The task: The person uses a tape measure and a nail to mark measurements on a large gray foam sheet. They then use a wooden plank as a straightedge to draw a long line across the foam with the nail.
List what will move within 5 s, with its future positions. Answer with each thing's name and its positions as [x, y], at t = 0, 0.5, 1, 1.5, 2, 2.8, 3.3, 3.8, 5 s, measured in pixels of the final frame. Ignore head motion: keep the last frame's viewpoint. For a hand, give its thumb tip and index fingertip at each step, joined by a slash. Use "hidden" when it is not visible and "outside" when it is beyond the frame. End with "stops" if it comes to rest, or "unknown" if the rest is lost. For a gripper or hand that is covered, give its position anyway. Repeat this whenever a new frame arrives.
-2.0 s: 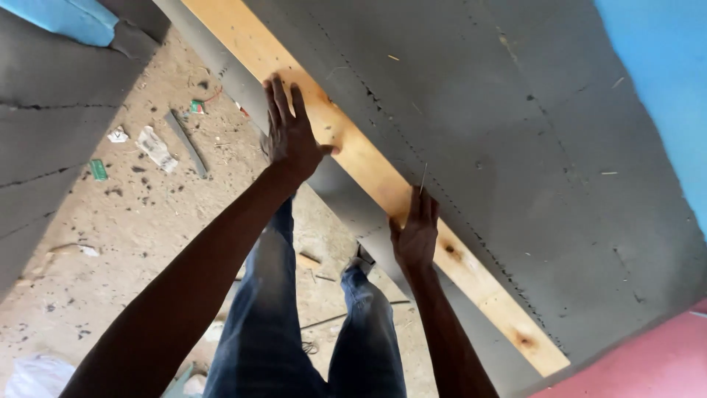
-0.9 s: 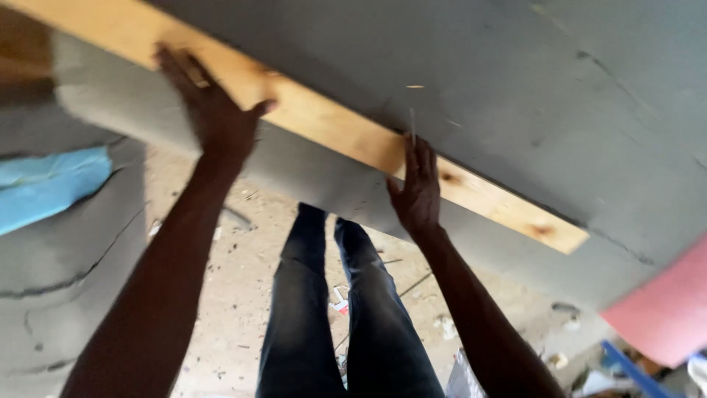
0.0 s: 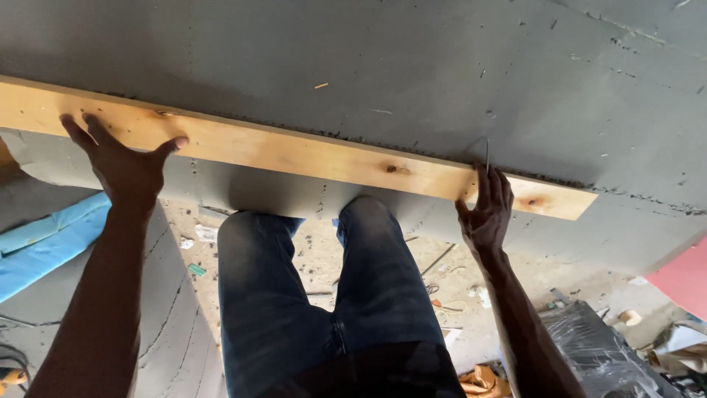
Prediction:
long wooden plank: [282, 151] [282, 151] [281, 156] [280, 156] [282, 154] [237, 161] [209, 168] [262, 153] [283, 136]
metal nail: [487, 155] [486, 155] [482, 157] [478, 159] [478, 158] hidden hidden [315, 142] [493, 163]
left hand: [187, 135]/[85, 115] [187, 135]/[89, 116] [187, 139]/[80, 117] [187, 138]/[83, 124] [189, 133]/[91, 119] [193, 128]/[62, 111] [128, 137]/[50, 116] [131, 129]/[119, 115] [175, 120]/[119, 138]
right hand: [460, 196]/[480, 163] [457, 196]/[479, 165] [444, 204]/[468, 167] [444, 200]/[471, 168] [444, 201]/[472, 167] outside [84, 99]/[83, 103] [344, 147]/[317, 143] [527, 175]/[504, 167]

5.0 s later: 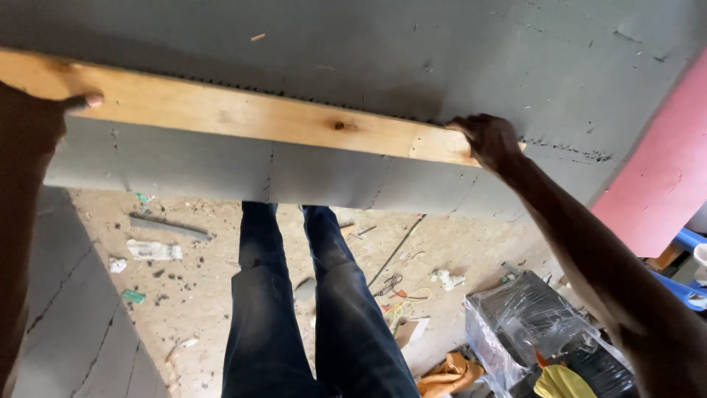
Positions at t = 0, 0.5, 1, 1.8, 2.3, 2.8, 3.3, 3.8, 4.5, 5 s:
long wooden plank: [226, 112] [215, 117] [221, 108] [216, 110] [205, 163] [198, 219] [302, 293] [332, 259] [406, 117] outside
metal nail: [437, 124] hidden hidden [358, 101] [347, 171] [321, 231] [411, 281] [440, 253] [533, 120] [620, 2]
left hand: [96, 94]/[21, 111] [96, 102]/[33, 119] [85, 84]/[29, 110] [100, 91]/outside [72, 153]/[28, 171] [116, 198]/[139, 196] [230, 297]/[237, 274] [268, 253]/[274, 245] [338, 116]/[323, 114] outside
right hand: [468, 131]/[447, 125] [516, 151]/[508, 140] [372, 123]/[372, 100] [341, 157]/[355, 108] [335, 213]/[344, 184] [302, 278]/[321, 244] [397, 321]/[411, 296] [425, 292]/[439, 267] [508, 163]/[530, 132] [578, 54]/[616, 16]

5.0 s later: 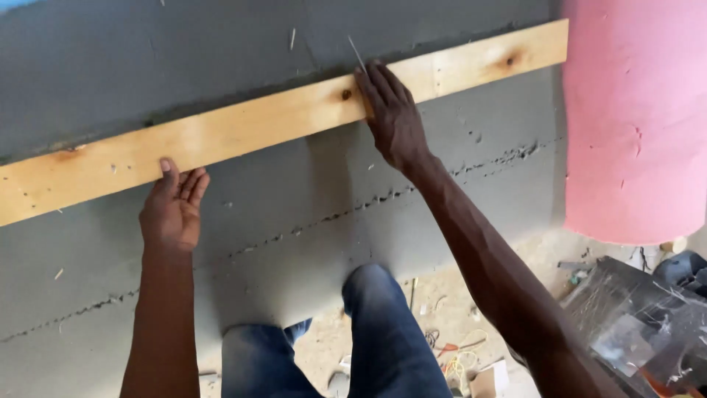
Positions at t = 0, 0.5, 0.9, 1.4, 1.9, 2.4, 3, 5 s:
long wooden plank: [221, 134] [231, 118] [232, 118] [232, 117] [211, 115] [230, 119] [231, 116] [230, 142]
metal nail: [357, 54] [363, 40] [361, 45] [352, 39] [240, 19] [252, 20] [265, 21] [382, 33]
left hand: [163, 169]/[179, 161] [180, 151]/[193, 152] [182, 142]/[199, 151] [135, 160]/[114, 179] [83, 153]/[38, 177] [101, 162]/[53, 180] [97, 158]/[61, 181] [95, 198]/[61, 225]
right hand: [365, 112]/[360, 70] [362, 97]/[366, 56] [372, 110]/[362, 61] [349, 89]/[351, 56] [245, 56]/[246, 48] [275, 63]/[269, 48] [266, 55]/[269, 42] [384, 85]/[385, 48]

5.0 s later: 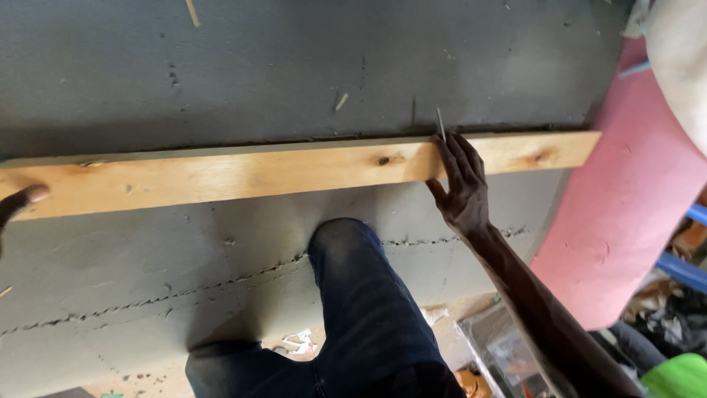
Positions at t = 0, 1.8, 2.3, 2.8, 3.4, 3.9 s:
long wooden plank: [245, 175] [252, 174] [262, 182] [257, 182] [250, 188] [264, 181]
left hand: [61, 185]/[16, 214] [80, 227]/outside [36, 246]/outside [38, 237]/outside [87, 224]/outside [121, 201]/outside

